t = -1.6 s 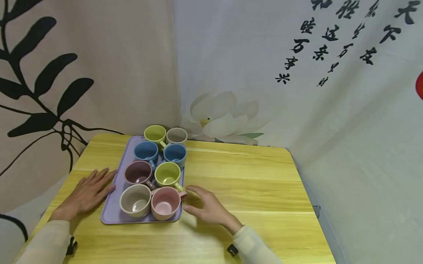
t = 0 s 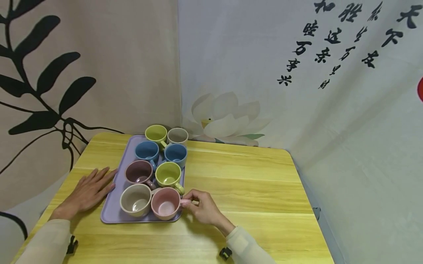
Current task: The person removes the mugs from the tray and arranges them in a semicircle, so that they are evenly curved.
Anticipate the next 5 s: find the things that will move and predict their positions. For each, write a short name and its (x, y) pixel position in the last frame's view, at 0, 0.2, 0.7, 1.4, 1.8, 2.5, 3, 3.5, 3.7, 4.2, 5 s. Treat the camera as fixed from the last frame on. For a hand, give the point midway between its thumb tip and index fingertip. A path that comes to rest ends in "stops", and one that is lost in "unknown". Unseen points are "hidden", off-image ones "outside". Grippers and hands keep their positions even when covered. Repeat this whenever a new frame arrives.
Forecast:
pink mug: (166, 204) (167, 205) (182, 204) (215, 195) (228, 188) (255, 178) (273, 177) (286, 178) (291, 180) (304, 189) (307, 194)
right hand: (178, 204) (180, 206) (194, 206) (225, 201) (237, 195) (259, 187) (274, 186) (284, 186) (289, 188) (301, 196) (302, 202)

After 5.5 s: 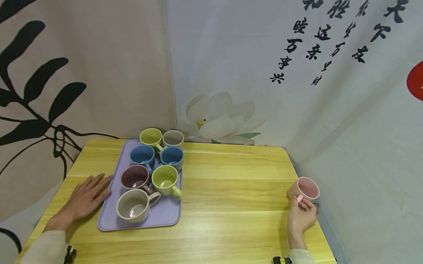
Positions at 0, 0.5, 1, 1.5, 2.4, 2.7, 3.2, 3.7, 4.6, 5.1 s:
lime green mug: (165, 180) (165, 180) (165, 180) (165, 180) (165, 180) (165, 180) (165, 180) (166, 180) (168, 181) (173, 185)
right hand: (294, 197) (292, 195) (292, 191) (257, 179) (198, 188) (187, 192) (175, 195) (171, 192) (173, 191) (180, 196)

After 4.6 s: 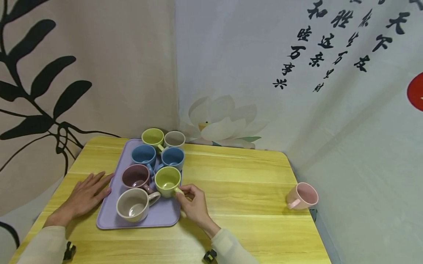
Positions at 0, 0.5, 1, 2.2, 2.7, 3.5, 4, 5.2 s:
lime green mug: (168, 182) (174, 186) (188, 183) (224, 173) (236, 170) (255, 168) (265, 169) (285, 175)
right hand: (173, 192) (179, 197) (192, 196) (225, 186) (235, 183) (251, 178) (260, 178) (277, 181)

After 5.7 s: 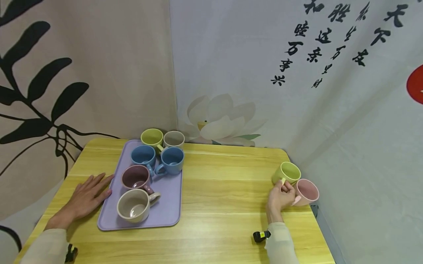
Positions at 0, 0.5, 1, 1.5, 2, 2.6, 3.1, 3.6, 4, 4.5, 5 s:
right hand: (278, 181) (279, 181) (279, 181) (278, 182) (277, 182) (270, 176) (235, 174) (212, 178) (199, 181) (176, 191) (158, 199)

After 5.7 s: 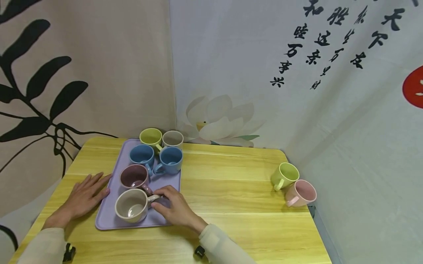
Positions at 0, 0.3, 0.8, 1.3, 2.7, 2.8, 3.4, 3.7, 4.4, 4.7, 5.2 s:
beige mug: (132, 205) (131, 207) (132, 207) (133, 207) (178, 196) (183, 192) (208, 174) (223, 167) (253, 159) (260, 159) (264, 160)
right hand: (149, 199) (148, 204) (146, 209) (147, 210) (189, 202) (194, 199) (213, 183) (226, 176) (253, 167) (258, 167) (261, 167)

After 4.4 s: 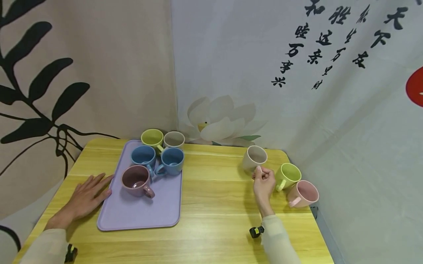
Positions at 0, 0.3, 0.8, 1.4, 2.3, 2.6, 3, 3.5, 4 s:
beige mug: (254, 159) (261, 160) (265, 161) (266, 161) (269, 164) stops
right hand: (255, 168) (260, 167) (262, 167) (263, 169) (266, 172) (266, 173) (264, 174) (261, 174) (230, 176)

